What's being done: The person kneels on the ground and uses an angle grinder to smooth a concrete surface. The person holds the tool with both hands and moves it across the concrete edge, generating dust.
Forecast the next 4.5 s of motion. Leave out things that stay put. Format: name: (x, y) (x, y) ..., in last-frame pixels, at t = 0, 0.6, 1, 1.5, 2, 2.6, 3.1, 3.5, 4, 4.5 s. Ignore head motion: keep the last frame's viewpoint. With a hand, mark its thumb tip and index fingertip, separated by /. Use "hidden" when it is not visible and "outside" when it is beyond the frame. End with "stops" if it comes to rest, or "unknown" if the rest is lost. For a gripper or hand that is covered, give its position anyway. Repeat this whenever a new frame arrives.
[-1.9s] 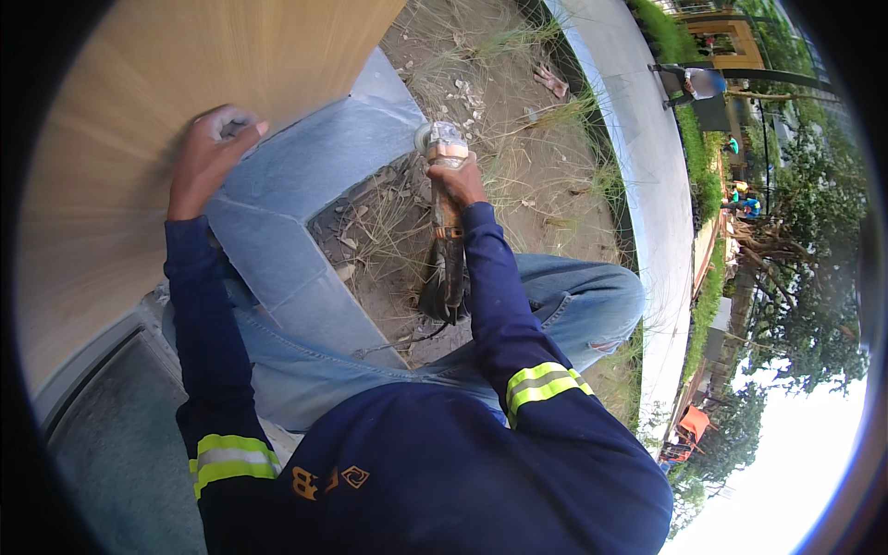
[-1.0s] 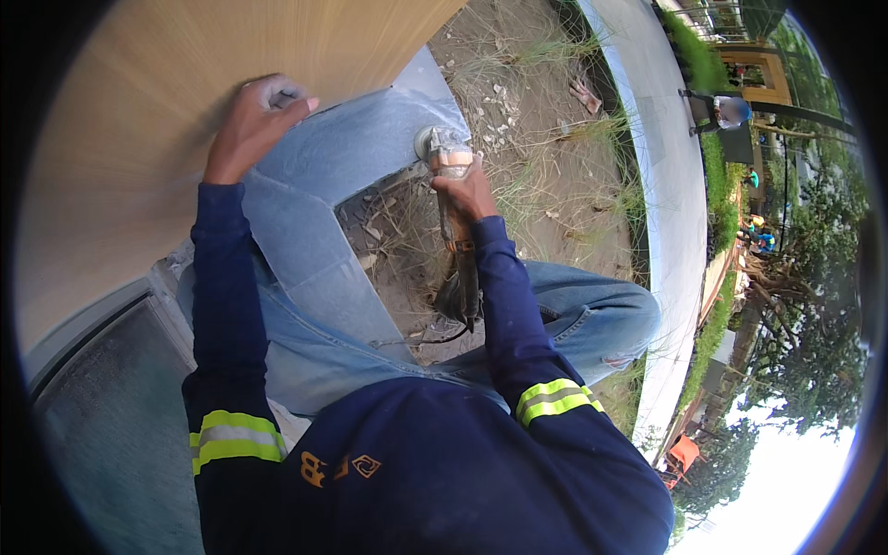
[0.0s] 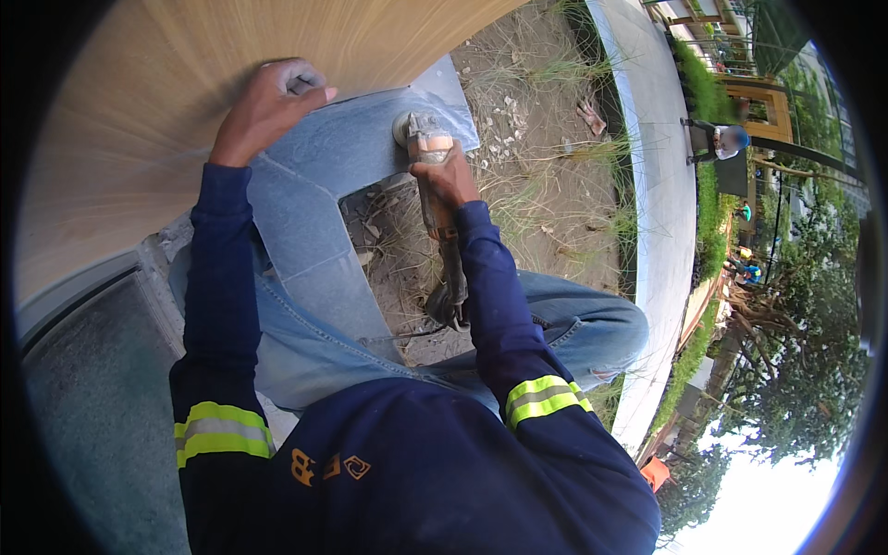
orange angle grinder: (436, 203) (449, 217) (455, 192) (436, 190) (432, 215) (435, 217) (445, 205) (421, 217) (424, 230) (426, 235)
right hand: (413, 168)/(440, 145) (427, 179)/(451, 158) (435, 153)/(460, 136) (411, 155)/(440, 135) (406, 182)/(434, 155) (410, 185)/(435, 158) (419, 168)/(447, 147) (393, 183)/(419, 153) (399, 195)/(425, 165) (398, 202)/(421, 171)

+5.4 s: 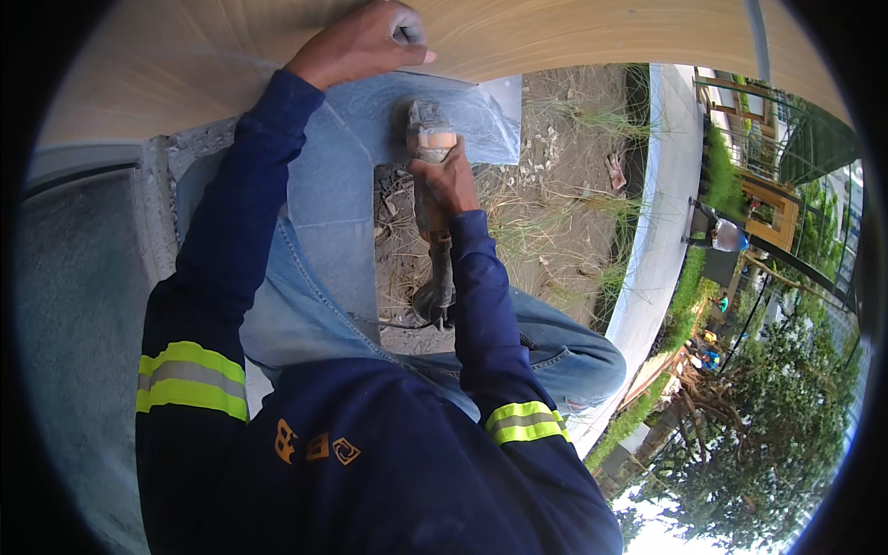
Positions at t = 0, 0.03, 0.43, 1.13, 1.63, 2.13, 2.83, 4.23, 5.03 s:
orange angle grinder: (434, 205) (438, 202) (475, 222) (472, 197) (396, 187) (425, 204) (423, 206) (442, 207) (451, 209)
left hand: (427, 56)/(406, 47) (428, 55)/(408, 46) (415, 58)/(396, 51) (427, 55)/(409, 45) (419, 49)/(401, 39) (409, 48)/(390, 36) (402, 46)/(386, 39) (453, 232)/(446, 206) (460, 237)/(460, 213)
right hand: (412, 165)/(441, 140) (418, 160)/(446, 137) (468, 179)/(493, 168) (463, 151)/(491, 142) (368, 148)/(400, 118) (402, 162)/(432, 140) (399, 163)/(430, 141) (431, 161)/(466, 163) (444, 169)/(478, 169)

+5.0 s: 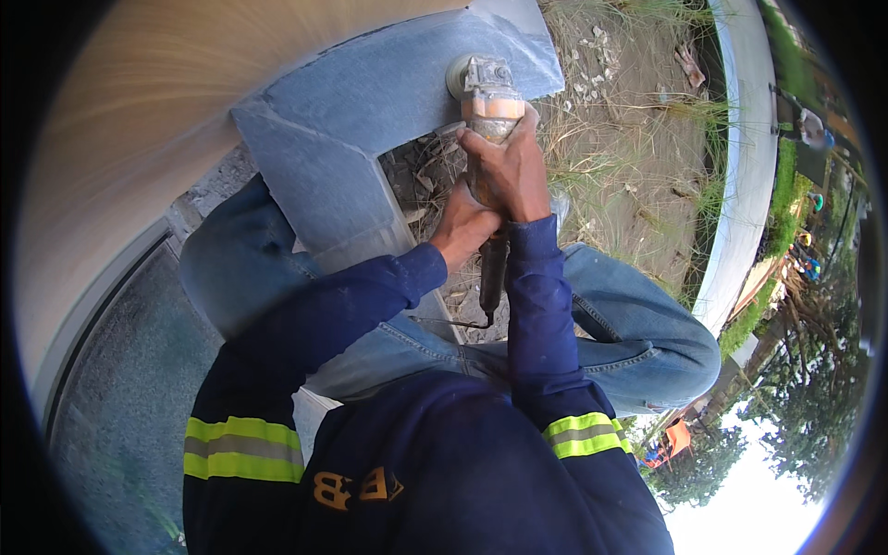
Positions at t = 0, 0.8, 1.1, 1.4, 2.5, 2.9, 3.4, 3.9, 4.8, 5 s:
orange angle grinder: (490, 178) (484, 171) (488, 177) (489, 179) (496, 161) (498, 163) (490, 173) (467, 170) (514, 197) (501, 194)
left hand: (509, 211)/(505, 177) (504, 200)/(507, 172) (506, 207)/(509, 180) (505, 213)/(510, 182) (510, 188)/(516, 166) (510, 196)/(515, 175) (505, 202)/(510, 179) (488, 197)/(485, 166) (522, 220)/(521, 196) (513, 226)/(514, 198)
right hand: (462, 134)/(512, 115) (454, 127)/(506, 101) (458, 131)/(505, 113) (459, 134)/(507, 114) (469, 116)/(519, 96) (475, 120)/(524, 100) (461, 128)/(507, 102) (427, 130)/(465, 98) (490, 146)/(527, 125) (472, 154)/(513, 123)

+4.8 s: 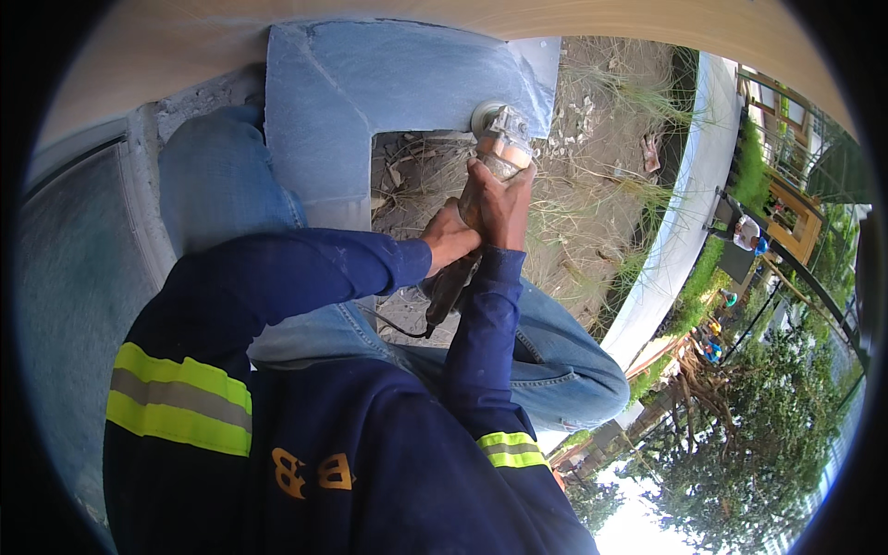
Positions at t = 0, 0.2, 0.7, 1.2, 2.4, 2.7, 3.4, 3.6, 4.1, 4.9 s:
orange angle grinder: (476, 211) (467, 205) (476, 212) (444, 220) (475, 208) (457, 212) (478, 187) (464, 188) (469, 195) (466, 199)
left hand: (475, 234)/(479, 213) (466, 236)/(474, 213) (475, 241)/(477, 217) (449, 249)/(456, 220) (478, 239)/(483, 214) (460, 248)/(464, 221) (484, 215)/(485, 196) (473, 224)/(476, 202) (475, 226)/(480, 205) (470, 232)/(478, 212)
right hand: (476, 160)/(510, 154) (460, 160)/(500, 148) (471, 165)/(506, 161) (430, 179)/(481, 158) (476, 164)/(517, 164) (456, 169)/(498, 163) (478, 140)/(518, 141) (455, 147)/(496, 141) (464, 147)/(505, 143) (459, 156)/(497, 150)

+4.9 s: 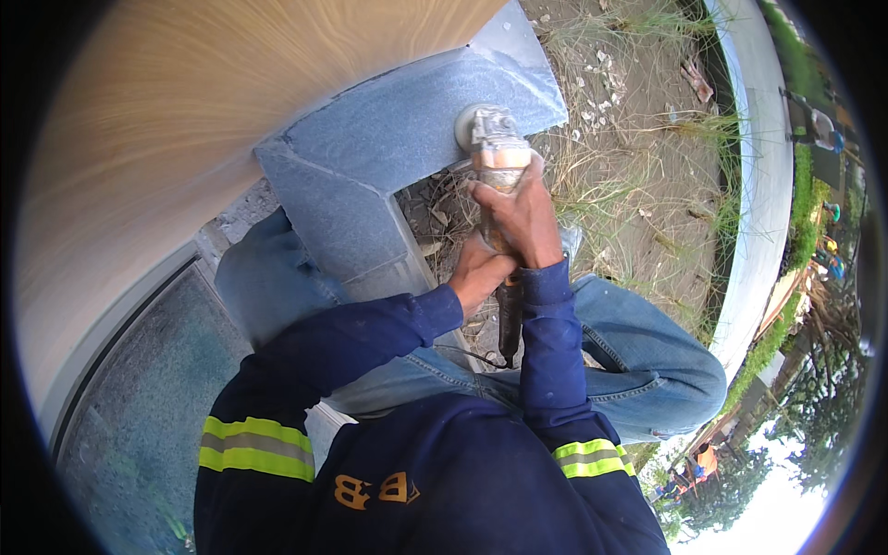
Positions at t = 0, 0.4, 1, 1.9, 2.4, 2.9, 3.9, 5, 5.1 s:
orange angle grinder: (504, 222) (487, 210) (507, 231) (504, 230) (505, 226) (479, 199) (525, 196) (514, 190) (522, 184)
left hand: (519, 253)/(523, 229) (509, 238)/(508, 216) (525, 262)/(522, 233) (519, 263)/(519, 234) (522, 261)/(518, 233) (496, 235)/(502, 225) (540, 232)/(538, 210) (531, 217)/(528, 200) (536, 212)/(533, 196)
right hand: (475, 184)/(518, 159) (459, 179)/(503, 151) (485, 193)/(532, 165) (483, 191)/(527, 164) (484, 189)/(528, 166) (472, 181)/(516, 152) (514, 165)/(540, 140) (510, 155)/(516, 136) (519, 149)/(524, 134)

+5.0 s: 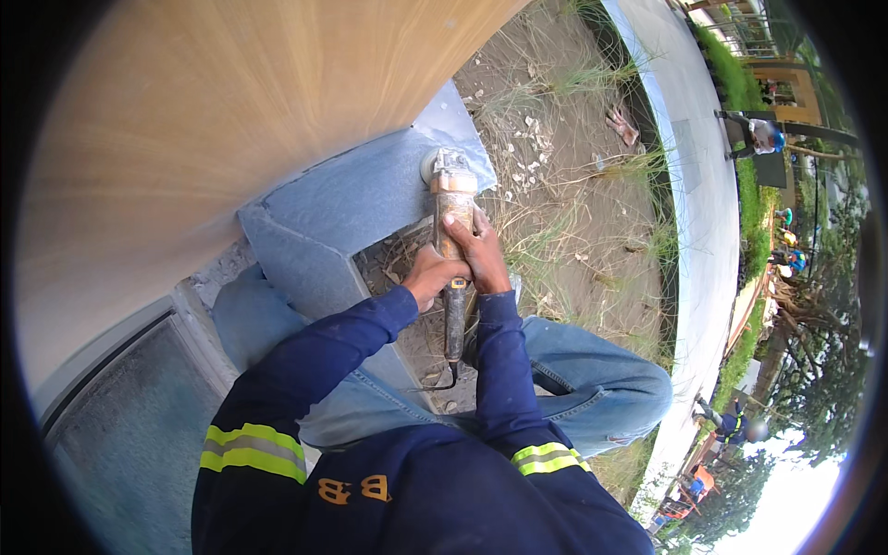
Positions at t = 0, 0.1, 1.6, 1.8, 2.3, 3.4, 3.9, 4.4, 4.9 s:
orange angle grinder: (454, 247) (460, 241) (441, 237) (475, 255) (435, 240) (472, 267) (428, 247) (431, 247) (471, 262)
left hand: (470, 269)/(467, 255) (474, 264)/(472, 251) (459, 260)/(458, 250) (484, 277)/(482, 265) (454, 263)/(451, 249) (477, 290)/(476, 276) (444, 268)/(444, 258) (445, 270)/(444, 260) (476, 283)/(477, 277)
right hand: (447, 217)/(453, 201) (455, 211)/(460, 198) (437, 208)/(447, 193) (473, 225)/(478, 214) (432, 212)/(446, 196) (471, 237)/(477, 227) (422, 218)/(434, 205) (425, 218)/(437, 205) (469, 227)/(474, 219)

